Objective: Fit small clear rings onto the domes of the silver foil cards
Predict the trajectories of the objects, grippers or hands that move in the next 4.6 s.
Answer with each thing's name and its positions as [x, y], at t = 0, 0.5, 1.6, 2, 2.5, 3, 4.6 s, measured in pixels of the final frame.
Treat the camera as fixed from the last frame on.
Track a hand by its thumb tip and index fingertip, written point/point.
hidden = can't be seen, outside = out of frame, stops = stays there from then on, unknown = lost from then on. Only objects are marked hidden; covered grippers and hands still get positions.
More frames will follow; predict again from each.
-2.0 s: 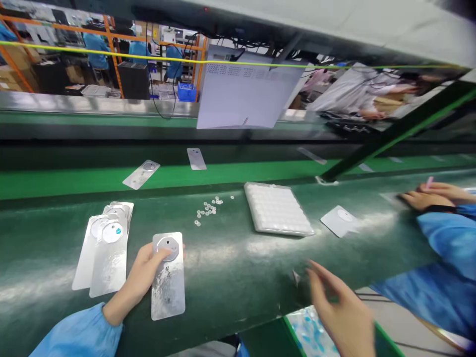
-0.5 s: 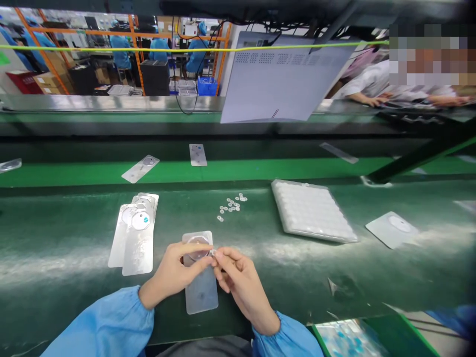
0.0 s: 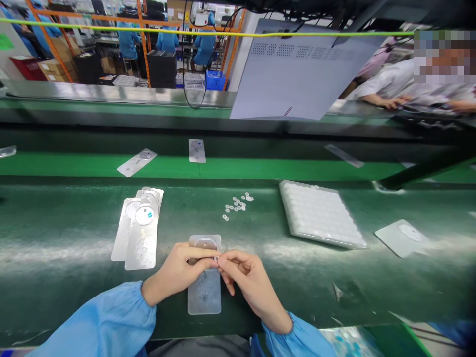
silver foil card: [205, 278] [203, 276] [205, 278] [203, 282] [201, 281] [204, 283] [196, 155]
silver foil card: [197, 151] [197, 151] [197, 151] [197, 151] [197, 151] [197, 151] [118, 137]
left hand: [217, 260]/[224, 255] [217, 258]/[223, 252] [212, 259]/[191, 215] [214, 256]/[195, 217] [215, 255]/[205, 225] [215, 260]/[207, 227] [163, 153]/[161, 147]
right hand: [217, 258]/[216, 268] [215, 256]/[215, 264] [208, 250]/[215, 260] [208, 257]/[229, 259] [209, 259]/[217, 254] [207, 263]/[208, 256] [198, 218]/[198, 225]

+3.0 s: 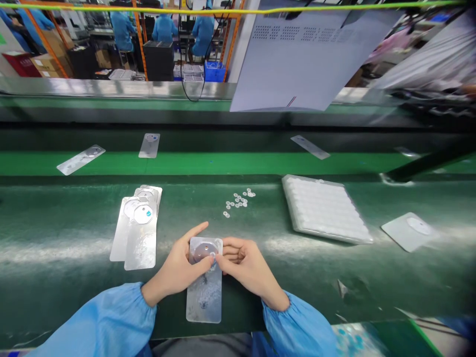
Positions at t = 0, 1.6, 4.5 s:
silver foil card: [205, 281] [113, 153] [113, 153]
silver foil card: [150, 146] [107, 130] [196, 268]
left hand: [216, 259]/[207, 225] [160, 149]/[158, 143] [200, 234]/[191, 211]
right hand: [207, 261]/[209, 255] [198, 216]/[199, 223] [220, 214]/[220, 225]

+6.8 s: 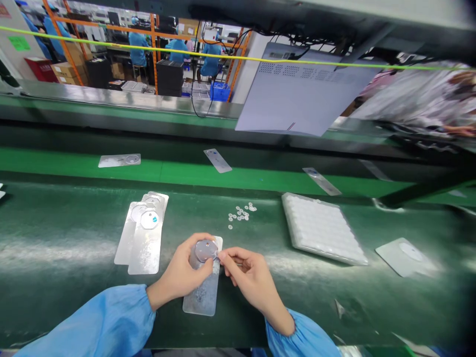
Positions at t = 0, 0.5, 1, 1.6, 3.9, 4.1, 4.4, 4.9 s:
silver foil card: [203, 279] [203, 280] [204, 280] [200, 276] [203, 166] stops
silver foil card: [218, 161] [218, 161] [218, 161] [218, 161] hidden [185, 143] [223, 253] [202, 266]
left hand: [212, 262]/[215, 241] [215, 265]/[199, 220] [216, 264]/[195, 220] [219, 254]/[214, 249] unknown
right hand: [218, 253]/[218, 264] [215, 252]/[217, 265] [212, 250]/[215, 261] [217, 258]/[210, 253] [217, 230]/[209, 224] [218, 223]/[209, 219] [212, 248]/[214, 265] [225, 250]/[216, 243]

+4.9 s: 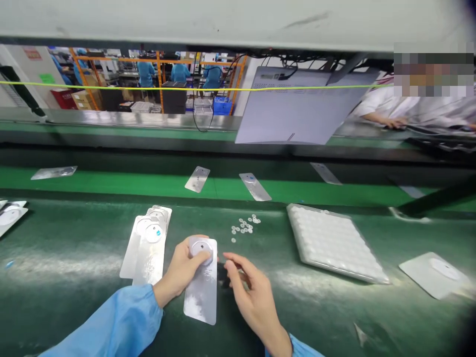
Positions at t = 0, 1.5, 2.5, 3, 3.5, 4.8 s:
silver foil card: [202, 281] [210, 286] [206, 286] [201, 287] [201, 290] [196, 276]
left hand: [210, 254]/[207, 241] [211, 257]/[210, 238] [215, 262]/[218, 261] [223, 275]/[229, 268] [224, 278]/[226, 262] [214, 256]/[209, 243]
right hand: [226, 265]/[218, 258] [320, 300]/[310, 290] [238, 291]/[234, 297] [220, 268]/[225, 282] [221, 267]/[224, 278] [208, 281]/[214, 286]

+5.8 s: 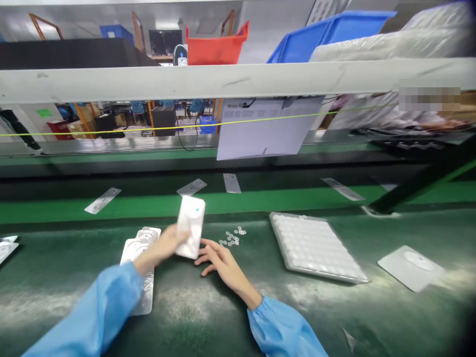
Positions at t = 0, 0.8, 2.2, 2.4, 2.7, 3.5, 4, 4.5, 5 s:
silver foil card: [190, 227] [185, 291] [193, 294] [194, 295] [190, 297] [184, 300] [184, 300] [186, 299] [188, 301]
small clear ring: hidden hidden hidden hidden [236, 242] [205, 273] [206, 273] [207, 277] [206, 279]
left hand: [192, 229]/[192, 231] [198, 266]/[198, 257] [200, 275]/[198, 254] [200, 275]/[198, 253] [199, 275]/[197, 253] [204, 274]/[211, 275] [206, 274]/[212, 274] [208, 282]/[211, 274] [203, 285]/[206, 261]
right hand: [204, 248]/[195, 246] [213, 263]/[208, 265] unknown

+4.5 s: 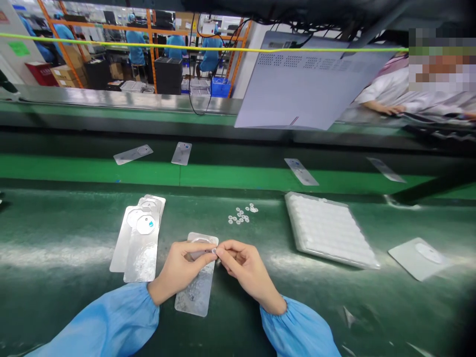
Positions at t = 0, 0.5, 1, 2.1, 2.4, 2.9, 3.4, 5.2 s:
silver foil card: [196, 277] [198, 278] [202, 277] [210, 155] [204, 152] stops
silver foil card: [181, 153] [181, 153] [181, 153] [181, 153] [144, 142] [209, 191] [200, 283] [209, 296]
left hand: [215, 256]/[219, 248] [209, 258]/[213, 235] [212, 258]/[191, 215] [170, 182]/[161, 168] [152, 154]/[137, 149] [189, 197]/[188, 194] [200, 234]/[199, 226] [214, 254]/[211, 256]
right hand: [215, 251]/[216, 258] [214, 250]/[214, 258] [209, 249]/[212, 258] [200, 170]/[204, 190] [182, 230]/[191, 244] [207, 210]/[196, 214] [200, 255]/[201, 267] [288, 314]/[280, 304]

